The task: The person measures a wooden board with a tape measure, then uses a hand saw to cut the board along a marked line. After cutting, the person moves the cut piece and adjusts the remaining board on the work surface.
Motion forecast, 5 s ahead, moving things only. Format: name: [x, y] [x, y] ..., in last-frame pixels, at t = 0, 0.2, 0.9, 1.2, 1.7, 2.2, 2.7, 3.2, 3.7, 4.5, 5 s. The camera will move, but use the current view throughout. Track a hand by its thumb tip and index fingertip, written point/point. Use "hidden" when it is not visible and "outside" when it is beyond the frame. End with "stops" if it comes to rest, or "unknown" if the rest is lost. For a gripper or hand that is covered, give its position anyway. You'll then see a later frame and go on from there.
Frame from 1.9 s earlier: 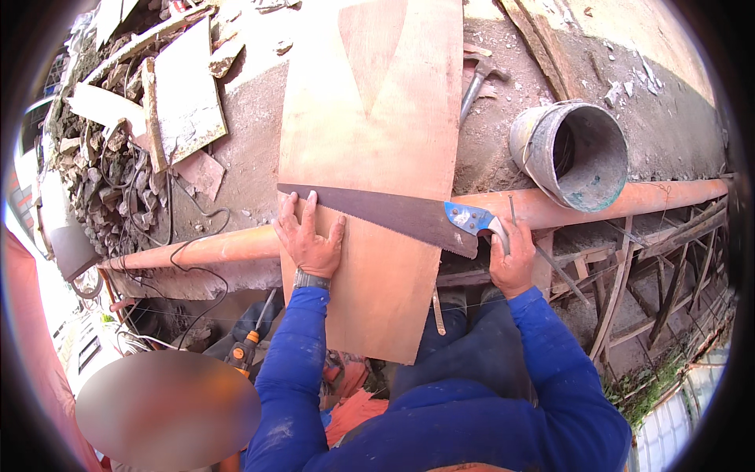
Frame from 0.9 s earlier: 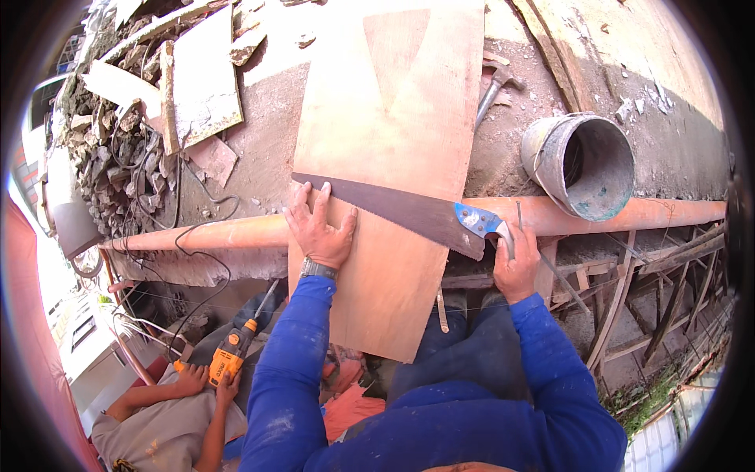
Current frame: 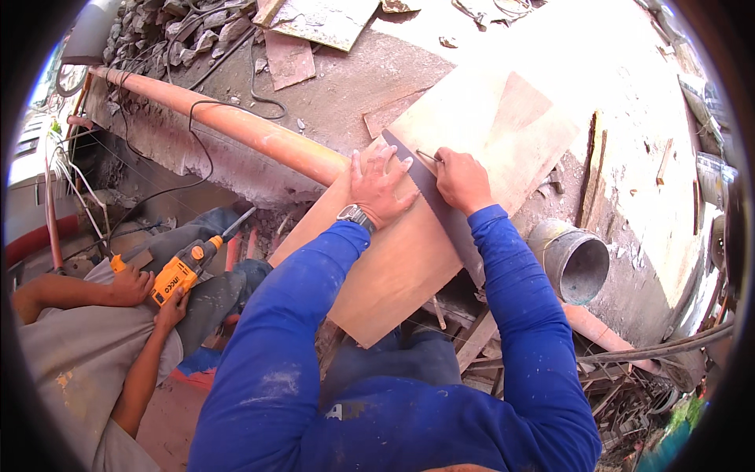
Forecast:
hand saw with blue handle: [448, 216] [448, 214] [446, 205] [445, 206] [454, 221] [456, 223] [457, 225] [462, 224] [502, 216] [591, 277] [523, 327]
long plywood board: [439, 189] [439, 189] [439, 189] [439, 189] [439, 189] [439, 189] [439, 189] [439, 189] [440, 185] [473, 256] [459, 314]
thin metal nail: [427, 156] [424, 157] [403, 126] [399, 128] [442, 176] [503, 247] [572, 277] hidden hidden hidden hidden
right hand: [442, 162]/[437, 155] [439, 155]/[440, 152] [404, 126]/[400, 125] [401, 126]/[399, 126] [450, 178]/[448, 177] [513, 253]/[513, 253] [564, 286]/[571, 276] [492, 280]/[510, 260] [528, 295]/[539, 281] [560, 344]/[574, 326] [520, 375]/[536, 350]

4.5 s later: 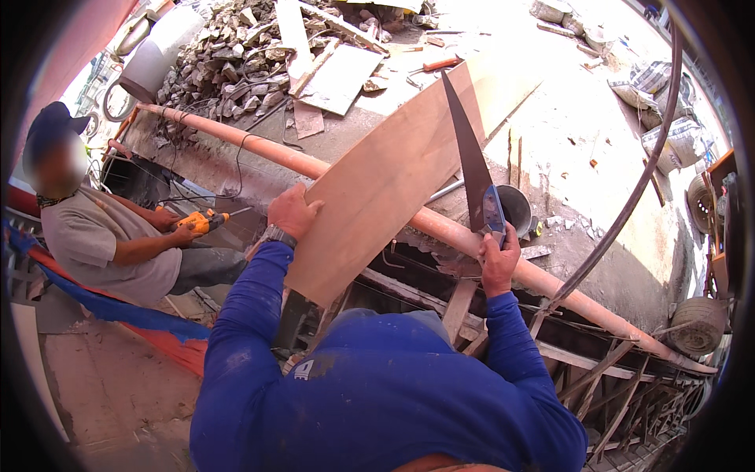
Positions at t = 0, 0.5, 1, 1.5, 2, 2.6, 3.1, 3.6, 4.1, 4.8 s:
hand saw with blue handle: [475, 171] [426, 191] [395, 191] [401, 207] [415, 223] [391, 188] [383, 190] [378, 178] [360, 158] [413, 210]
long plywood board: [395, 171] [386, 189] [406, 180] [404, 174] [404, 177] [403, 173] [401, 176] [402, 177] [415, 166] [400, 176]
left hand: [320, 203]/[301, 197] [304, 238]/[287, 236] [352, 184]/[338, 190] [348, 167]/[339, 176] [349, 166]/[336, 177] [347, 166]/[336, 177] [344, 164]/[333, 179] [349, 165]/[339, 179] [357, 172]/[345, 181] [349, 188]/[333, 180]
right hand: [485, 236]/[493, 221] [454, 254]/[456, 226] [435, 245]/[432, 218] [440, 254]/[437, 225] [450, 267]/[446, 237] [428, 235]/[424, 207] [421, 235]/[416, 207] [420, 227]/[412, 203] [401, 199]/[393, 176] [463, 254]/[454, 236]

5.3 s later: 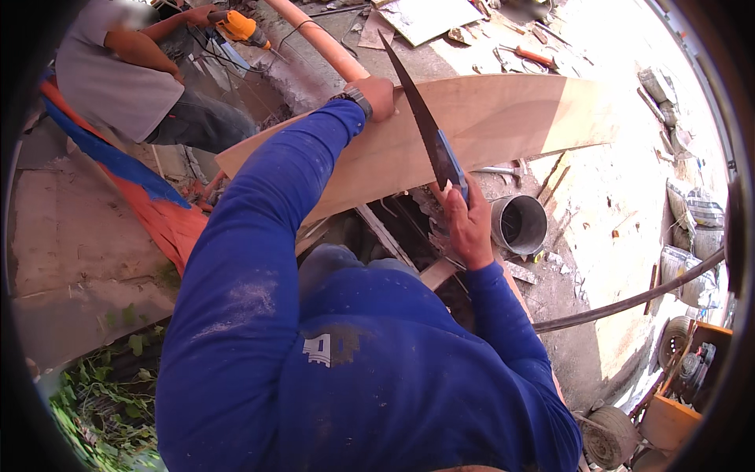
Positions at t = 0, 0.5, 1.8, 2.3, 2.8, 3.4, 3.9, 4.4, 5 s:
hand saw with blue handle: [426, 124] [408, 74] [446, 174] [432, 148] [416, 115] [429, 146] [414, 104] [405, 71] [403, 76]
long plywood board: [439, 127] [453, 121] [433, 126] [435, 127] [434, 125] [429, 128] [437, 126] [451, 126] [443, 122]
right hand: [451, 185]/[451, 169] [430, 124]/[431, 116] [466, 237]/[466, 217] [454, 205]/[453, 192] [440, 172]/[442, 160] [452, 200]/[453, 183] [435, 154]/[438, 140] [419, 114]/[423, 105] [420, 129]/[424, 118]

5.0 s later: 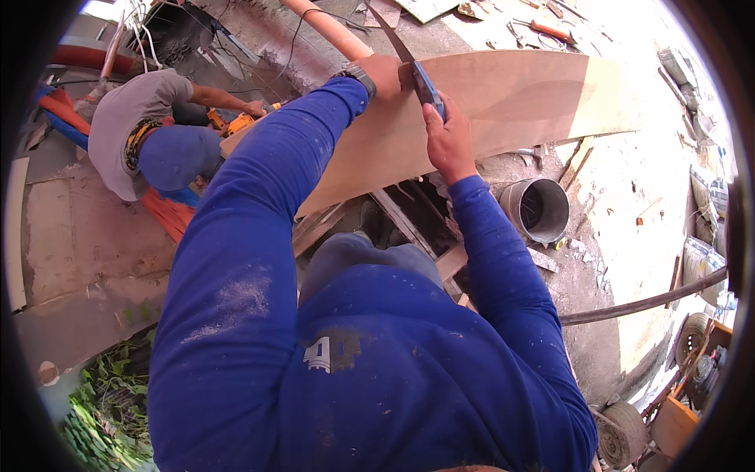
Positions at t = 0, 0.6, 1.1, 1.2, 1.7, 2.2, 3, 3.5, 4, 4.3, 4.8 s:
hand saw with blue handle: [407, 57] [416, 89] [405, 60] [425, 109] [410, 75] [405, 59] [444, 167] [415, 76] [454, 197] [414, 73] [424, 96]
long plywood board: [457, 103] [443, 105] [456, 104] [442, 110] [451, 104] [453, 103] [437, 113] [449, 107] [441, 114] [454, 110] [450, 109]
left hand: [395, 87]/[388, 74] [399, 90]/[388, 76] [401, 90]/[389, 74] [402, 91]/[389, 75] [401, 89]/[393, 72] [402, 90]/[392, 73] [399, 87]/[389, 71] [408, 68]/[396, 68] [402, 62]/[383, 68] [408, 63]/[390, 67] [396, 73]/[388, 74]
right hand: [429, 112]/[433, 99] [439, 143]/[444, 128] [428, 113]/[433, 99] [444, 166]/[449, 148] [433, 127]/[438, 112] [425, 111]/[429, 99] [459, 224]/[466, 202] [427, 120]/[432, 107] [465, 260]/[471, 237] [426, 122]/[431, 109] [436, 147]/[443, 132]

